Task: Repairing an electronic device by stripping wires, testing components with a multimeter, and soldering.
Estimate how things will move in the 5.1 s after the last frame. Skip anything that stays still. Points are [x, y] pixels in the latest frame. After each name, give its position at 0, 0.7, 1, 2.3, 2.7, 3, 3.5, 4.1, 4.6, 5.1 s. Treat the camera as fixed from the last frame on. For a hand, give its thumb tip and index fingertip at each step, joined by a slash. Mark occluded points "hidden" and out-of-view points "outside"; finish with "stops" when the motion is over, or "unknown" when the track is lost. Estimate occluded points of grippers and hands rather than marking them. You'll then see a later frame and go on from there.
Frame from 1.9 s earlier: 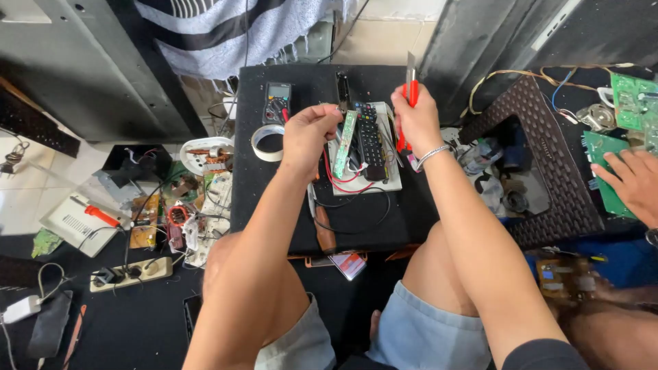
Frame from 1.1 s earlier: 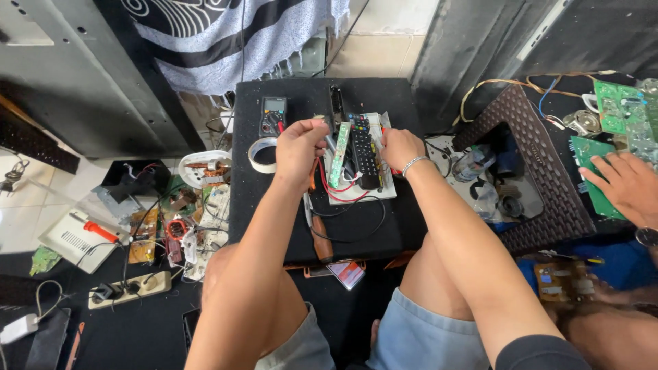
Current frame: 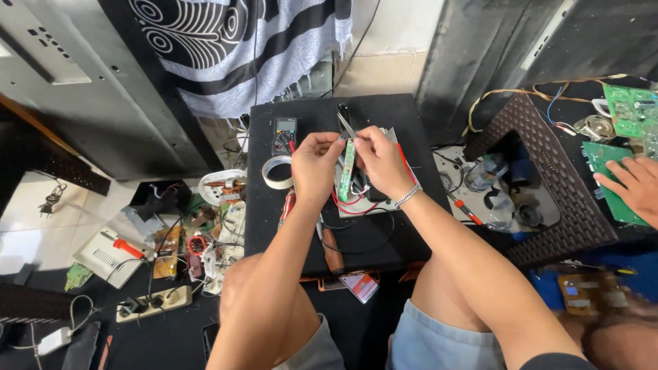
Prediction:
metal tweezers: [347, 126] [342, 133] [357, 120] [340, 130] [340, 126] [345, 127] [342, 132] [341, 134] [364, 116] [353, 123]
left hand: [343, 141]/[337, 136] [348, 147]/[344, 141] [342, 141]/[339, 136] [344, 138]/[339, 133] [347, 139]/[340, 134] [349, 140]/[342, 135] [349, 143]/[344, 138] [347, 146]/[346, 145] [350, 144]/[351, 139] [348, 141]/[352, 137]
right hand: [358, 141]/[354, 141] [357, 144]/[352, 148] [366, 134]/[360, 135] [355, 136]/[351, 139] [355, 137]/[350, 134] [357, 139]/[351, 138] [357, 141]/[351, 142] [357, 142]/[351, 145] [374, 128]/[367, 125] [365, 133]/[358, 130]

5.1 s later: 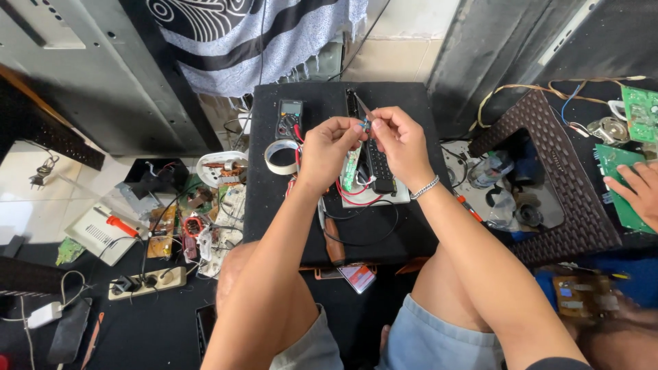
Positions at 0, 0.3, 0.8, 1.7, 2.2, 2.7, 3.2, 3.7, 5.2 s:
metal tweezers: [365, 109] [365, 109] [359, 117] [348, 121] [391, 96] [373, 112] [379, 113] [383, 110] [365, 114]
left hand: [360, 128]/[364, 124] [362, 128]/[365, 126] [360, 128]/[364, 132] [353, 131]/[358, 136] [364, 136]/[368, 139] [366, 143]/[368, 140] [652, 354]/[611, 365] outside [364, 128]/[365, 126]
right hand: [378, 121]/[369, 117] [376, 122]/[367, 118] [371, 126]/[366, 123] [366, 129]/[362, 130] [390, 111]/[382, 112] [371, 131]/[368, 134] [374, 127]/[371, 129] [378, 124]/[374, 126] [379, 121]/[368, 124]

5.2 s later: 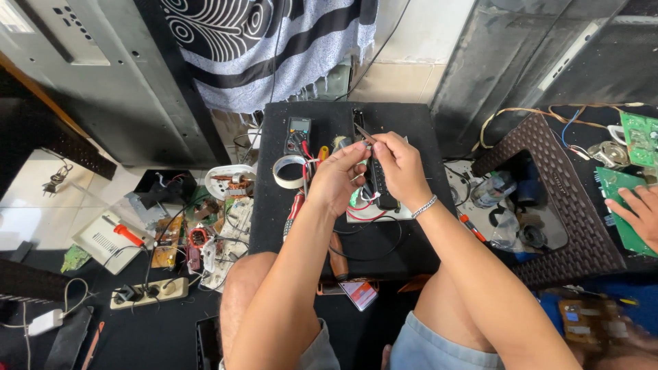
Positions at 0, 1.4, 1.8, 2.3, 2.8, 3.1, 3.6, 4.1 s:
metal tweezers: [365, 134] [400, 113] [373, 135] [366, 143] [363, 145] [362, 145] [360, 139] [370, 129]
short thin wire piece: [369, 145] [374, 159] [374, 149] [371, 151] [367, 152] [368, 151] [366, 146] [368, 143]
left hand: [365, 146]/[366, 144] [370, 159]/[373, 162] [369, 151]/[371, 155] [367, 151]/[369, 156] [362, 152]/[369, 159] [364, 151]/[369, 159] [362, 145]/[366, 154] [364, 144]/[370, 151]
right hand: [378, 140]/[368, 143] [402, 125]/[395, 134] [388, 143]/[381, 140] [378, 147]/[374, 146] [372, 147]/[369, 149] [373, 147]/[370, 151] [371, 145]/[368, 147] [385, 138]/[379, 135]

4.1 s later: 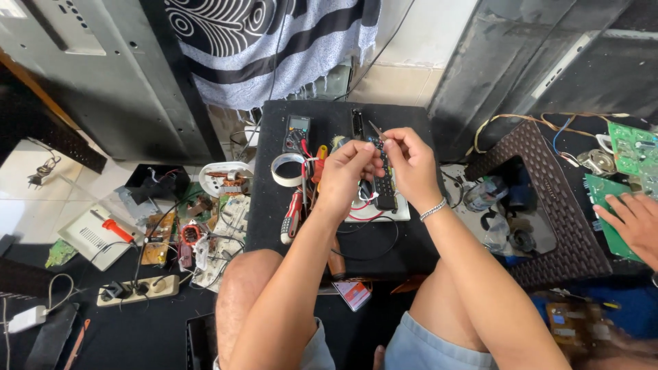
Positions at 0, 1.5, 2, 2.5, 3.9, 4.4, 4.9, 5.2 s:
metal tweezers: [376, 131] [370, 137] [369, 139] [379, 133] [380, 132] [369, 138] [397, 117] [400, 142]
short thin wire piece: [375, 145] [376, 147] [375, 148] [374, 147] [376, 146] [376, 147] [373, 148] [361, 146]
left hand: [371, 146]/[377, 153] [371, 148]/[373, 147] [370, 152]/[373, 151] [370, 148]/[375, 150] [372, 147]/[375, 147] [372, 148]/[375, 148] [370, 150]/[374, 152] [357, 149]/[361, 148]
right hand: [391, 140]/[385, 137] [382, 147]/[377, 147] [382, 148]/[377, 151] [392, 141]/[386, 138] [392, 141]/[388, 137] [382, 145]/[379, 144] [407, 129]/[403, 127] [406, 154]/[407, 143]

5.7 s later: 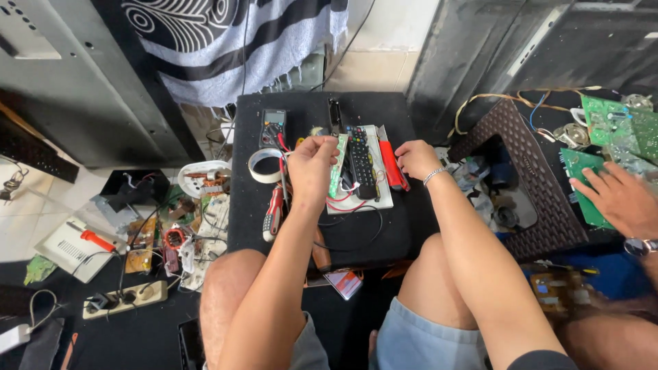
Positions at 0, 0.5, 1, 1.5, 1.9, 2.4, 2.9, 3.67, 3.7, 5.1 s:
red utility knife: [390, 161] [393, 161] [368, 140] [355, 147] [355, 148] [352, 147] [362, 147] [368, 174] [369, 174] [365, 129]
right hand: [402, 160]/[394, 155] [387, 161]/[395, 156] [364, 142]/[364, 133] [352, 149]/[353, 143] [351, 142]/[358, 144] [346, 145]/[353, 151] [358, 135]/[359, 144] [350, 143]/[352, 161] [350, 143]/[351, 161] [361, 133]/[362, 137]

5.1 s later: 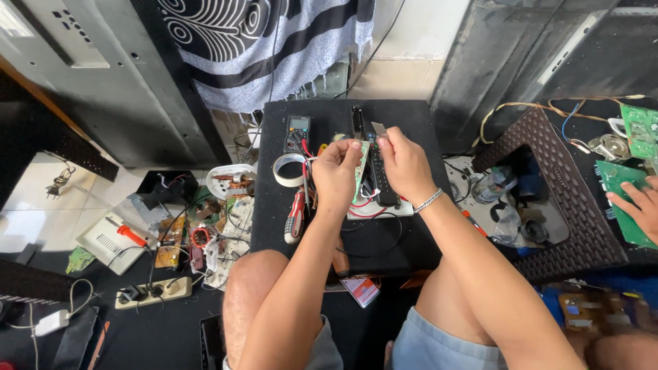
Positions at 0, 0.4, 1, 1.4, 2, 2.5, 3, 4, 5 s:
red utility knife: [383, 140] [380, 142] [377, 144] [373, 148] [388, 146] [392, 134] [393, 158] [371, 149] [378, 142]
left hand: [357, 145]/[361, 145] [357, 146]/[361, 145] [362, 150]/[364, 150] [361, 152]/[363, 152] [363, 153]/[365, 153] [363, 151]/[365, 149] [370, 153]/[370, 152] [358, 150]/[361, 151] [359, 153]/[362, 151]
right hand: [381, 142]/[382, 146] [376, 144]/[377, 147] [377, 145]/[378, 145] [375, 152]/[374, 152] [385, 146]/[385, 147] [391, 138]/[392, 138] [380, 148]/[377, 155] [371, 153]/[377, 160] [383, 146]/[388, 156]

